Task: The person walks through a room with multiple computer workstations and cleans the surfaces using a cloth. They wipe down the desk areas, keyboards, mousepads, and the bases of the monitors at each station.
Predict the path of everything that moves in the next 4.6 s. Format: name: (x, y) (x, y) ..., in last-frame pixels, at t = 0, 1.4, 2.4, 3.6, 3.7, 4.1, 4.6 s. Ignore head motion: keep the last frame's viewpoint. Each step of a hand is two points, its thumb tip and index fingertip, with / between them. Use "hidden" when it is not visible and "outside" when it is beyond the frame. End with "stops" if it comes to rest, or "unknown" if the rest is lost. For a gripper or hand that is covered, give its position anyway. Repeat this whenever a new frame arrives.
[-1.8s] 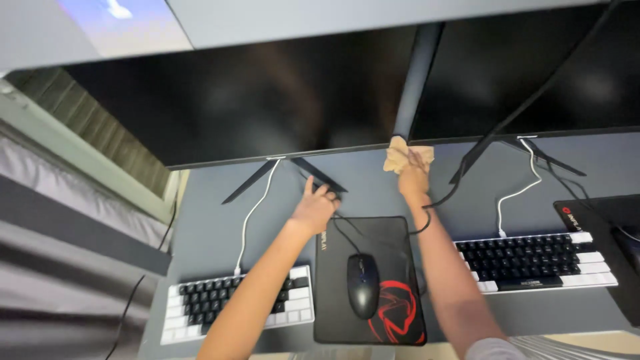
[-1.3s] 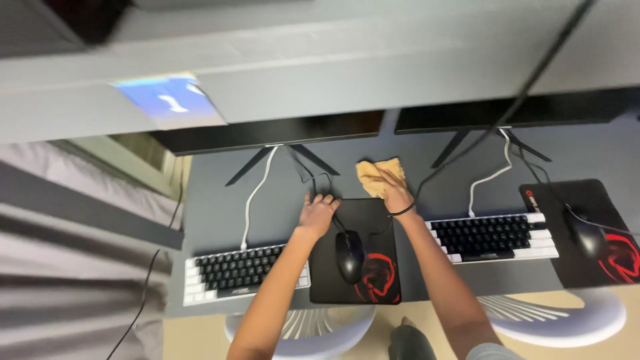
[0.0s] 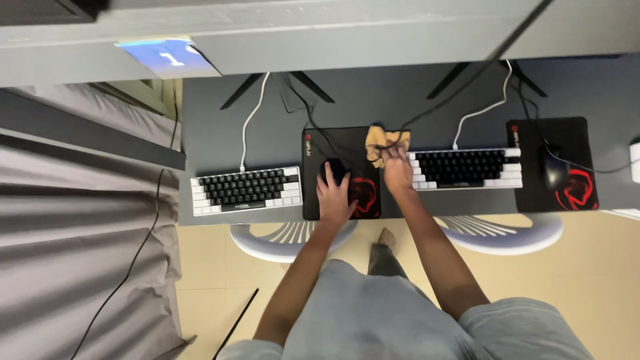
tan cleaning cloth: (386, 145) (385, 220) (376, 219) (330, 175) (328, 159) (322, 135) (351, 158)
black mousepad with red logo: (341, 173) (338, 173) (336, 173) (307, 149) (301, 148) (303, 143) (315, 163)
black wired mouse: (334, 174) (345, 185) (345, 185) hidden hidden hidden hidden
left hand: (356, 205)/(348, 172) (360, 224)/(359, 202) (357, 226)/(359, 201) (299, 177)/(291, 163) (293, 174)/(286, 160) (292, 172)/(276, 150) (310, 168)/(297, 148)
right hand: (389, 160)/(382, 150) (396, 205)/(388, 206) (385, 200)/(372, 205) (313, 195)/(309, 182) (309, 178)/(308, 168) (314, 148)/(315, 136) (355, 167)/(351, 153)

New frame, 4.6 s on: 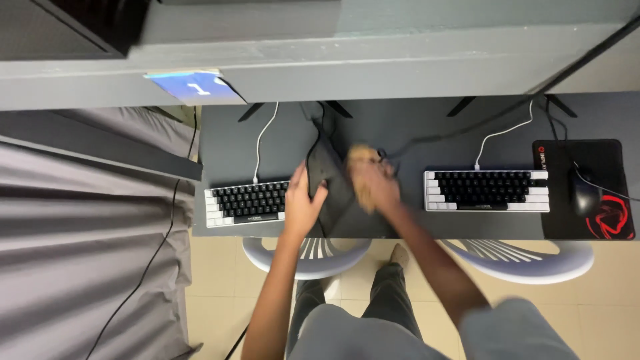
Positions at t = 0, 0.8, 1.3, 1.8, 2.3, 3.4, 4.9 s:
tan cleaning cloth: (365, 172) (399, 172) (379, 219) (377, 247) (387, 232) (390, 242) (390, 251)
black mousepad with red logo: (328, 175) (373, 165) (365, 162) (362, 187) (355, 200) (356, 182) (356, 190)
black wired mouse: hidden hidden (345, 180) (361, 201) (357, 209) (357, 201) (360, 208)
left hand: (324, 183)/(311, 162) (361, 209)/(362, 196) (356, 203)/(356, 191) (372, 231)/(377, 215) (361, 228)/(369, 220) (355, 228)/(353, 202) (341, 245)/(341, 241)
right hand: (368, 181)/(365, 167) (394, 181)/(396, 167) (383, 239)/(375, 220) (384, 257)/(372, 245) (395, 221)/(392, 225) (393, 227)/(399, 225) (394, 238)/(399, 232)

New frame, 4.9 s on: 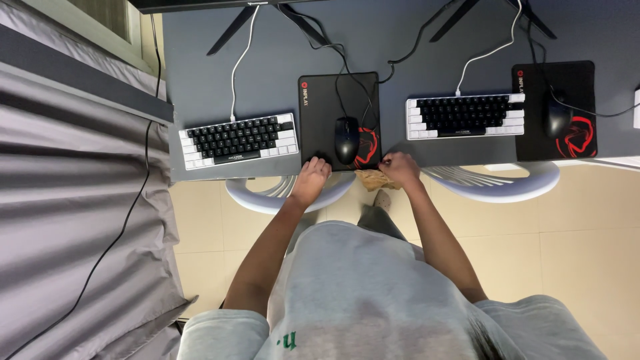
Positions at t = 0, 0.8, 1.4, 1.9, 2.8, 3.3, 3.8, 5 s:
tan cleaning cloth: (375, 179) (367, 182) (289, 161) (225, 172) (294, 185) (293, 184) (310, 180) (510, 132)
black and white keyboard: (239, 141) (239, 141) (236, 140) (242, 125) (239, 139) (240, 137) (239, 139) (248, 139)
left hand: (327, 174)/(327, 170) (320, 174)/(319, 167) (241, 166)/(227, 120) (238, 155)/(226, 107) (239, 164)/(231, 119) (241, 165)/(233, 118) (258, 161)/(242, 117) (452, 132)/(449, 126)
right hand: (379, 166)/(384, 160) (367, 170)/(375, 168) (295, 187)/(286, 167) (238, 180)/(223, 172) (293, 173)/(295, 150) (295, 174)/(296, 152) (319, 171)/(314, 158) (575, 125)/(567, 118)

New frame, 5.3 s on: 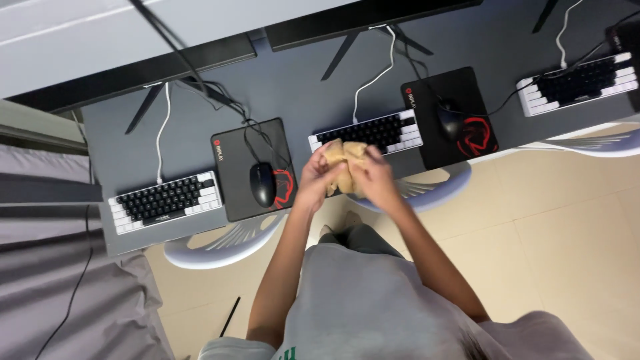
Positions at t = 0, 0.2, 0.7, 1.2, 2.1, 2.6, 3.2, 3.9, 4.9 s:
tan cleaning cloth: (344, 165) (338, 172) (355, 172) (355, 174) (366, 171) (356, 163) (335, 184) (337, 184) (331, 176)
left hand: (341, 166)/(334, 144) (322, 170)/(313, 148) (316, 184)/(316, 181) (297, 181)/(309, 173) (293, 178)/(298, 178) (282, 166)/(285, 166) (331, 175)/(327, 165) (341, 212)/(345, 204) (337, 154)/(317, 117)
right hand: (357, 162)/(355, 153) (355, 160)/(351, 156) (384, 148)/(368, 146) (399, 147)/(382, 140) (416, 160)/(408, 155) (434, 148)/(430, 146) (346, 176)/(344, 165) (362, 181)/(340, 177) (315, 195)/(312, 173)

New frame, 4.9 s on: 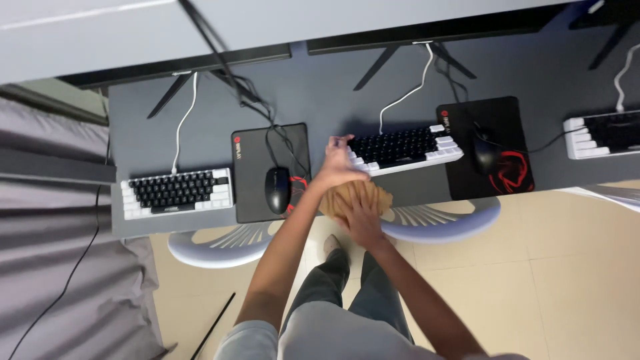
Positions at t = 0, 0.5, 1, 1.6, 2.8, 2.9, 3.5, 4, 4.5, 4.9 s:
tan cleaning cloth: (356, 200) (322, 125) (385, 179) (386, 180) (443, 136) (438, 124) (462, 148) (456, 133) (331, 107) (317, 103)
black and white keyboard: (403, 150) (390, 135) (381, 150) (378, 146) (370, 162) (370, 162) (397, 166) (398, 164) (394, 173) (394, 173)
left hand: (366, 178)/(350, 135) (349, 177)/(329, 140) (342, 193)/(326, 158) (344, 191)/(329, 160) (345, 204)/(328, 168) (346, 204)/(327, 168) (371, 194)/(363, 150) (361, 191)/(360, 146) (339, 136)/(317, 118) (320, 125)/(305, 113)
right hand: (336, 217)/(336, 194) (308, 148)/(314, 123) (345, 193)/(346, 178) (369, 192)/(367, 177) (421, 150)/(425, 129) (420, 140)/(424, 120) (467, 138)/(461, 134) (460, 132)/(463, 121) (329, 127)/(317, 119) (315, 121)/(301, 105)

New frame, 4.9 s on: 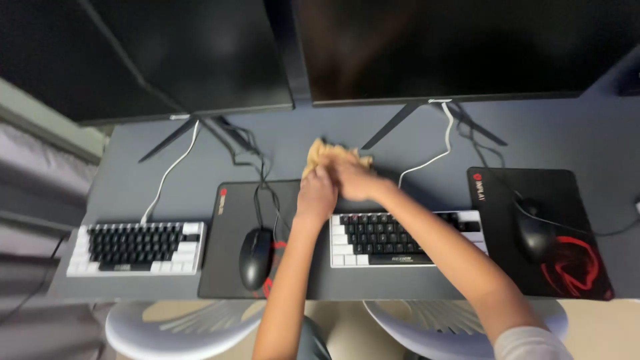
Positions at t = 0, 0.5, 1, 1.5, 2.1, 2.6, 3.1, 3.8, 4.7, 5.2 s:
tan cleaning cloth: (335, 158) (344, 122) (390, 122) (434, 123) (422, 145) (435, 171) (455, 128) (486, 147) (444, 145) (447, 137)
left hand: (336, 185)/(319, 170) (340, 128)/(326, 112) (405, 118)/(405, 114) (402, 126)/(400, 117) (401, 130)/(388, 135) (423, 125)/(418, 125) (445, 160)/(438, 156) (463, 190)/(460, 170) (446, 176)/(441, 174) (444, 172)/(440, 167)
right hand: (331, 178)/(315, 158) (342, 134)/(332, 114) (396, 134)/(405, 111) (407, 112)/(425, 103) (434, 165)/(418, 138) (422, 180)/(406, 165) (456, 143)/(458, 127) (477, 152)/(495, 143) (431, 158)/(424, 145) (434, 131)/(443, 126)

